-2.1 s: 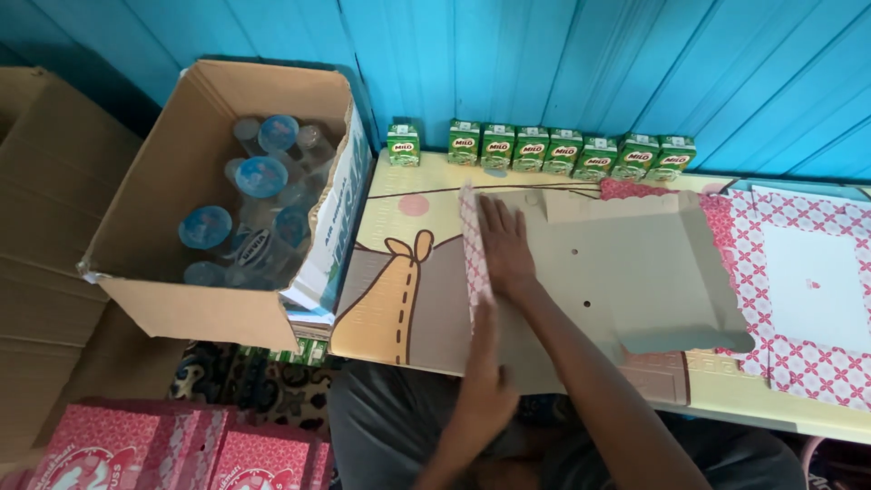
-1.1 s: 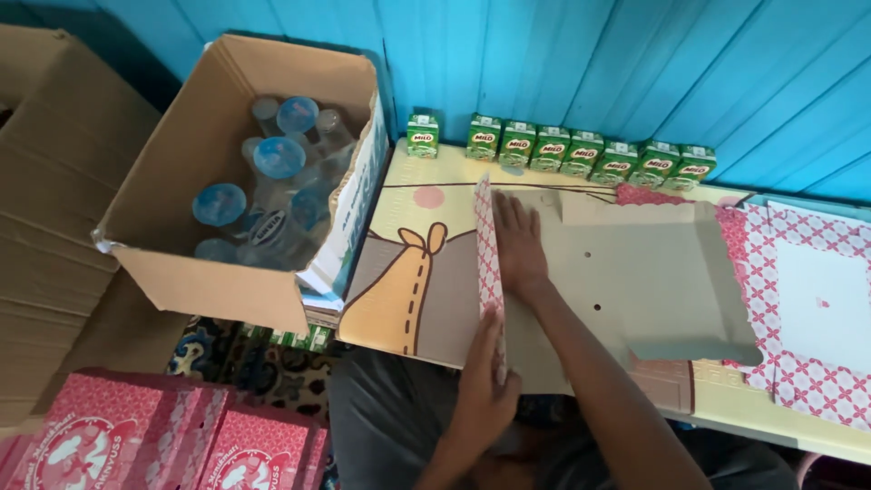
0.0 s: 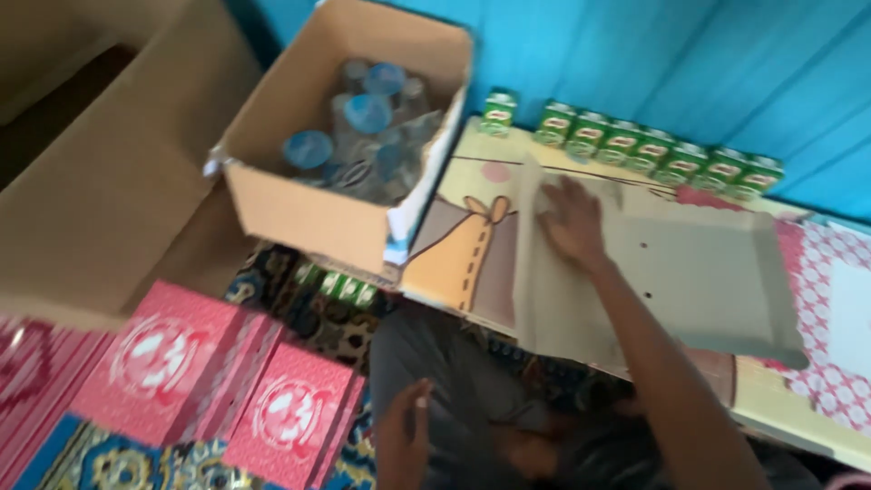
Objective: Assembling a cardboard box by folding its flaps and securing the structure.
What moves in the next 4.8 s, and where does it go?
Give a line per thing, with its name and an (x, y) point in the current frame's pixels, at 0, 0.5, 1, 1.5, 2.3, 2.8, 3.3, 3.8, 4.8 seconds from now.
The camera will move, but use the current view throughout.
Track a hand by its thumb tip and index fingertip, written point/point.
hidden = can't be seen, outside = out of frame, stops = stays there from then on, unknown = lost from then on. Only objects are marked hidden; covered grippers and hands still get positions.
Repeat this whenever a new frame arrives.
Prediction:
left hand: (421, 403)/(424, 387) (293, 472)/(266, 460) outside outside outside outside outside (613, 434)/(608, 426) (548, 397)/(538, 389)
right hand: (546, 217)/(547, 186) (543, 219)/(539, 204) unknown

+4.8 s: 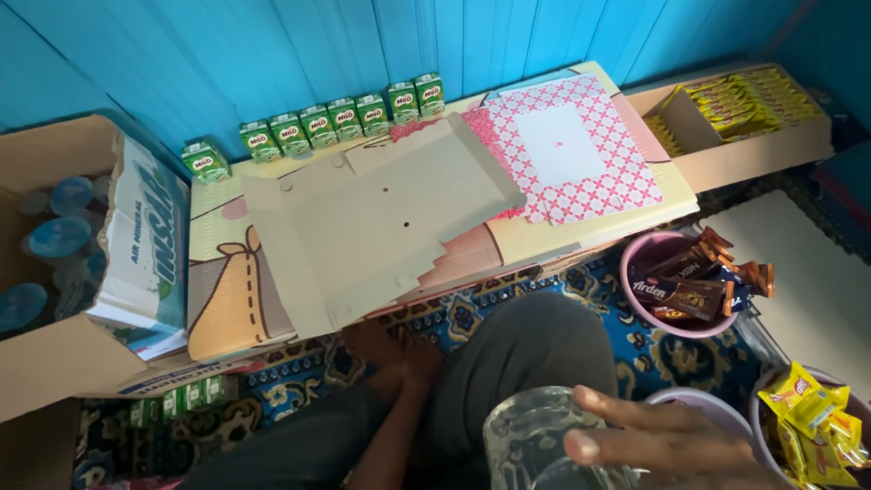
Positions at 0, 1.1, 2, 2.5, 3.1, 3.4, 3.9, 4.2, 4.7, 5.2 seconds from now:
clear glass mug: (547, 442) (531, 455) (550, 459) (555, 463) outside (547, 473) (462, 439) (296, 485) outside outside
left hand: (436, 350)/(427, 350) (405, 363)/(397, 330) (383, 350)/(347, 341) (365, 363)/(344, 353) (428, 395)/(418, 397) (469, 409)/(467, 416) (416, 480)/(422, 448) outside outside outside
right hand: (628, 487)/(608, 485) outside outside outside outside outside/(589, 402) (478, 486)/(472, 397) outside/(294, 448) outside (307, 487)/(277, 475)

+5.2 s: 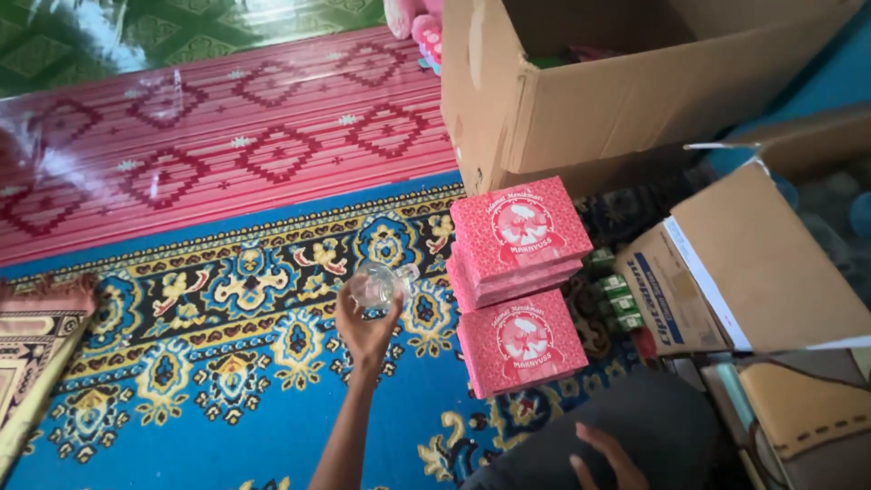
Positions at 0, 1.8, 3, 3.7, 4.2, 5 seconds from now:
left hand: (404, 296)/(365, 279) (692, 322)/(692, 294) outside outside outside outside/(857, 480)
right hand: (571, 461)/(582, 431) outside outside outside outside outside

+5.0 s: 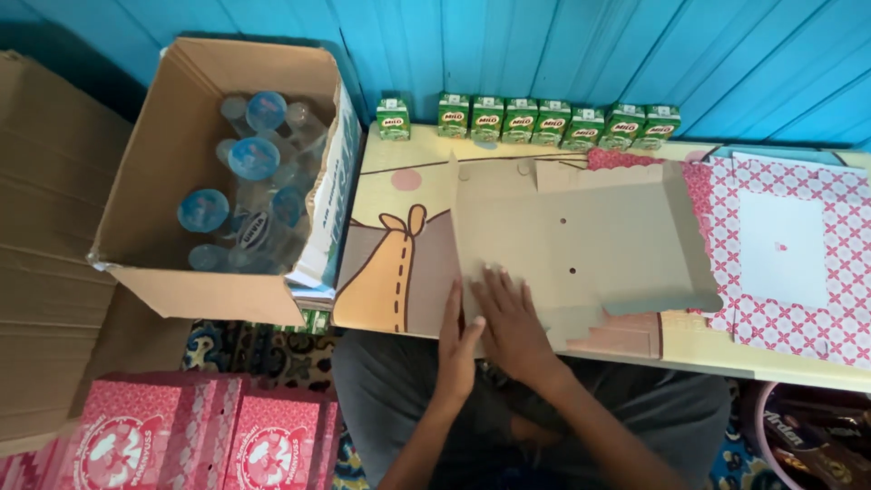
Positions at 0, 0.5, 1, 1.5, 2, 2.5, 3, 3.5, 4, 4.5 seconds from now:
left hand: (480, 324)/(461, 285) (507, 327)/(480, 283) (475, 289)/(451, 257) (512, 319)/(487, 262) (514, 317)/(489, 261) (506, 252)/(474, 206) (494, 246)/(465, 206) (485, 258)/(462, 216) (439, 283)/(423, 247) (444, 287)/(430, 248)
right hand: (482, 327)/(478, 283) (478, 336)/(478, 285) (477, 251)/(473, 219) (469, 223)/(469, 186) (468, 222)/(468, 186) (468, 214)/(465, 185) (466, 223)/(464, 185) (467, 216)/(464, 183) (475, 212)/(470, 181) (645, 239)/(641, 211)

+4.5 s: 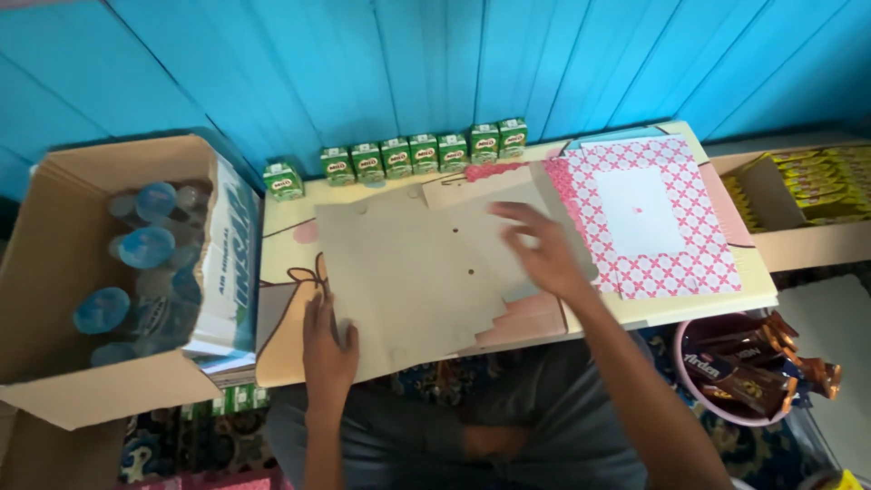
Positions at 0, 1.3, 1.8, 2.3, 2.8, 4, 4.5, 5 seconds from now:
flat cardboard box blank with pink patterned outside: (460, 256) (466, 275) (462, 284) (460, 285) (465, 284) (460, 290) (462, 287) (442, 290)
left hand: (354, 328)/(331, 296) (445, 325)/(416, 286) (479, 288)/(462, 250) (468, 257)/(457, 228) (474, 258)/(461, 225) (473, 262)/(464, 227) (472, 262)/(461, 227) (475, 272)/(464, 238)
right hand: (503, 234)/(492, 212) (594, 313)/(604, 295) (585, 315)/(598, 306) (572, 309)/(589, 296) (551, 330)/(554, 313) (501, 353)/(499, 333) (504, 349)/(503, 340) (487, 356)/(487, 310)

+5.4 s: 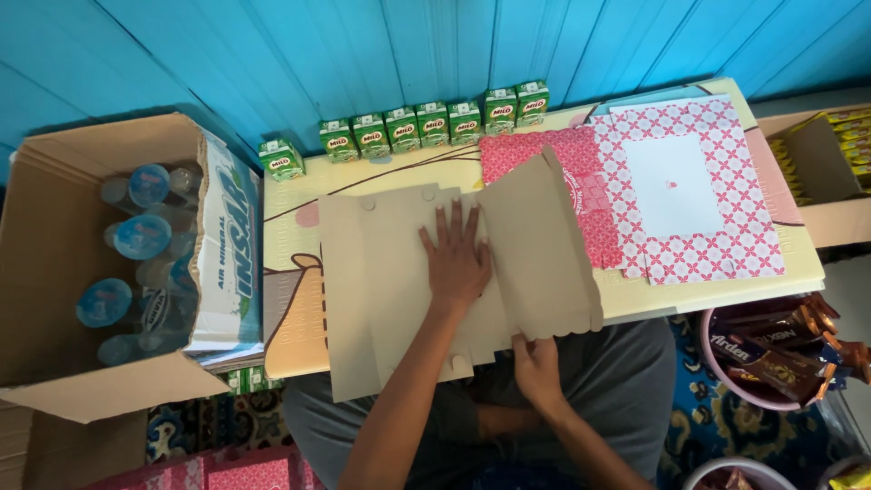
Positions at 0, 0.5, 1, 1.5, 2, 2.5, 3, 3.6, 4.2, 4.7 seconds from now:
flat cardboard box blank with pink patterned outside: (474, 272) (453, 273) (470, 269) (476, 272) (456, 261) (440, 244) stops
left hand: (485, 243)/(472, 205) (486, 251)/(474, 214) (482, 240)/(470, 210) (424, 252)/(411, 236) (405, 235)/(352, 208) (383, 219)/(366, 224) (376, 217)/(379, 213) (383, 215)/(370, 208) (386, 218)/(360, 233) (384, 221)/(360, 230)
right hand: (516, 337)/(514, 326) (494, 345)/(500, 300) (522, 330)/(519, 314) (536, 237)/(553, 235) (500, 197)/(520, 198) (478, 190)/(489, 184) (486, 193)/(479, 183) (481, 190)/(498, 196) (481, 188)/(497, 189) (479, 185)/(490, 189)

